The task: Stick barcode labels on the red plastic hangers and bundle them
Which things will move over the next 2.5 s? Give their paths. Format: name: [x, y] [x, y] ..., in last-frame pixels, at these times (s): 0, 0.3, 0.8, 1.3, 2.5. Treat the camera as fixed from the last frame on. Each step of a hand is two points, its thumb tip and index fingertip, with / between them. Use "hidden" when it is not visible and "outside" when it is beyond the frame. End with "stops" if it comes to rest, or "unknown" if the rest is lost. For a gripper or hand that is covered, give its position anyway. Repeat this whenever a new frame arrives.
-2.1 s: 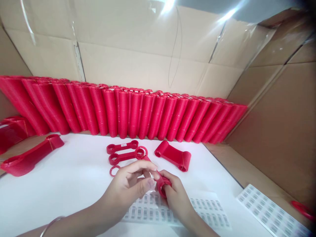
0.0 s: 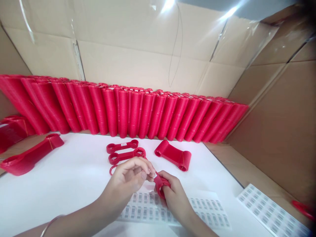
left hand: [149, 171]/[148, 176] [145, 176]/[143, 181] [147, 173]/[146, 180] [146, 179]/[143, 183] [146, 169]/[143, 180]

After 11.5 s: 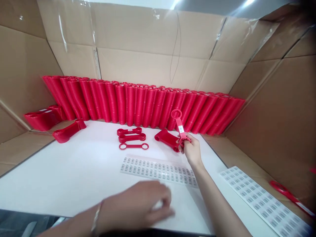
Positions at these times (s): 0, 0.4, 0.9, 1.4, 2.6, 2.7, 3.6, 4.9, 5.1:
bunch of red plastic hangers: [180, 127] [185, 128] [158, 144] [155, 148] [159, 150] [160, 150] [174, 142] [183, 140] [183, 140]
long barcode label sheet: [159, 172] [157, 169] [135, 159] [113, 149] [124, 147] [125, 146] [138, 141] [143, 137] [143, 136]
small barcode label: [181, 129] [185, 130] [161, 145] [159, 148] [164, 151] [166, 151] hidden hidden hidden
left hand: [166, 210]/[166, 204] [174, 176]/[177, 163] unknown
right hand: [183, 141]/[179, 137] [188, 143]/[182, 137] [165, 156]/[157, 151] [160, 160]/[149, 152] [163, 161]/[159, 159] [164, 161]/[161, 159] [174, 153]/[170, 151] [182, 150]/[175, 145] [182, 150]/[175, 146]

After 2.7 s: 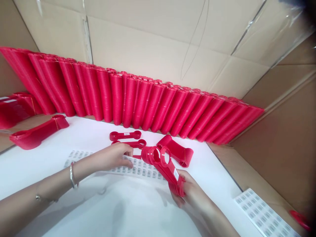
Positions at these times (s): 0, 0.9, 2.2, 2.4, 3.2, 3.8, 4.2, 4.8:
bunch of red plastic hangers: [167, 171] [186, 161] [196, 158] [197, 158] [198, 156] [180, 164] [146, 171] [154, 169]
long barcode label sheet: [118, 165] [138, 159] [146, 153] [147, 153] [147, 153] [109, 166] [83, 175] [83, 175]
small barcode label: [176, 174] hidden hidden hidden hidden hidden [154, 171] [156, 171]
left hand: [133, 166]/[127, 162] [124, 157]/[121, 155] [114, 144]/[113, 145] [113, 145]/[112, 147] [117, 144]/[109, 143] unknown
right hand: [173, 189]/[170, 187] [186, 178]/[181, 174] [196, 173]/[184, 162] [196, 173]/[184, 163] [198, 172]/[186, 160] [180, 178]/[170, 169] [153, 192]/[141, 184] [168, 185]/[155, 173]

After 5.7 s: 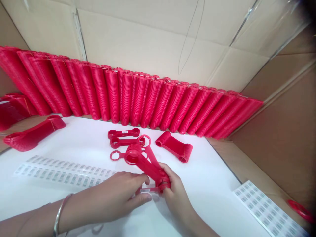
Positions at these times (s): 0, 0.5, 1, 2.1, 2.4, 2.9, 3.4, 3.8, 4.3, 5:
bunch of red plastic hangers: [149, 169] [148, 172] [154, 173] [153, 178] [153, 177] [150, 184] [150, 183] [149, 184] [150, 181] [151, 182]
small barcode label: [146, 190] [147, 196] [146, 200] [145, 204] [148, 201] [145, 212] [145, 214] [143, 219] [146, 212] [148, 207]
small barcode label: hidden hidden hidden hidden [143, 177] [151, 178] [151, 177] [147, 175] [150, 176] [145, 192]
left hand: [146, 195]/[146, 197] [150, 177]/[144, 192] [150, 168]/[145, 179] [132, 179]/[134, 179] [143, 173]/[139, 180] [152, 171]/[147, 181] [150, 172]/[146, 180] [150, 175]/[140, 166] [141, 158]/[143, 153] [134, 168]/[136, 170]
right hand: [163, 189]/[151, 167] [162, 184]/[154, 176] [160, 186]/[154, 181] [163, 189]/[156, 187] [166, 188]/[159, 186] [164, 194]/[159, 192] [164, 195]/[158, 194] [163, 200]/[157, 199] [163, 193]/[154, 191] [165, 192]/[156, 188]

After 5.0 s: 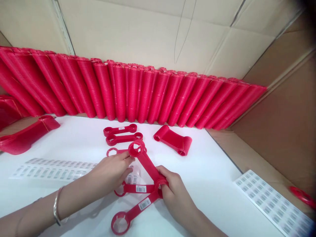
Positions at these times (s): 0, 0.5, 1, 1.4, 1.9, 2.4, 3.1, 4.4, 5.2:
bunch of red plastic hangers: [148, 178] [147, 180] [147, 184] [146, 184] [146, 185] [144, 183] [146, 180] [146, 185] [144, 185]
small barcode label: [145, 204] [144, 205] [142, 211] [142, 212] [140, 217] [141, 216] [143, 207] [141, 212] [141, 218]
small barcode label: [141, 189] [140, 190] [138, 196] [138, 197] [136, 201] [136, 200] [140, 196] [137, 199] [136, 205]
small barcode label: hidden [137, 173] [146, 173] [146, 173] [145, 174] [144, 172] [140, 186] [137, 192] [136, 196]
left hand: [130, 165]/[133, 167] [136, 172]/[130, 180] [146, 168]/[140, 177] [147, 168]/[142, 177] [144, 172]/[136, 178] [134, 154]/[136, 150] [127, 163]/[127, 168] [147, 168]/[141, 176] [138, 156]/[137, 148]
right hand: [162, 188]/[152, 184] [162, 189]/[152, 186] [162, 193]/[152, 190] [161, 192]/[152, 190] [160, 194]/[150, 192] [160, 195]/[145, 190] [159, 187]/[148, 182] [160, 193]/[150, 190] [159, 194]/[143, 188]

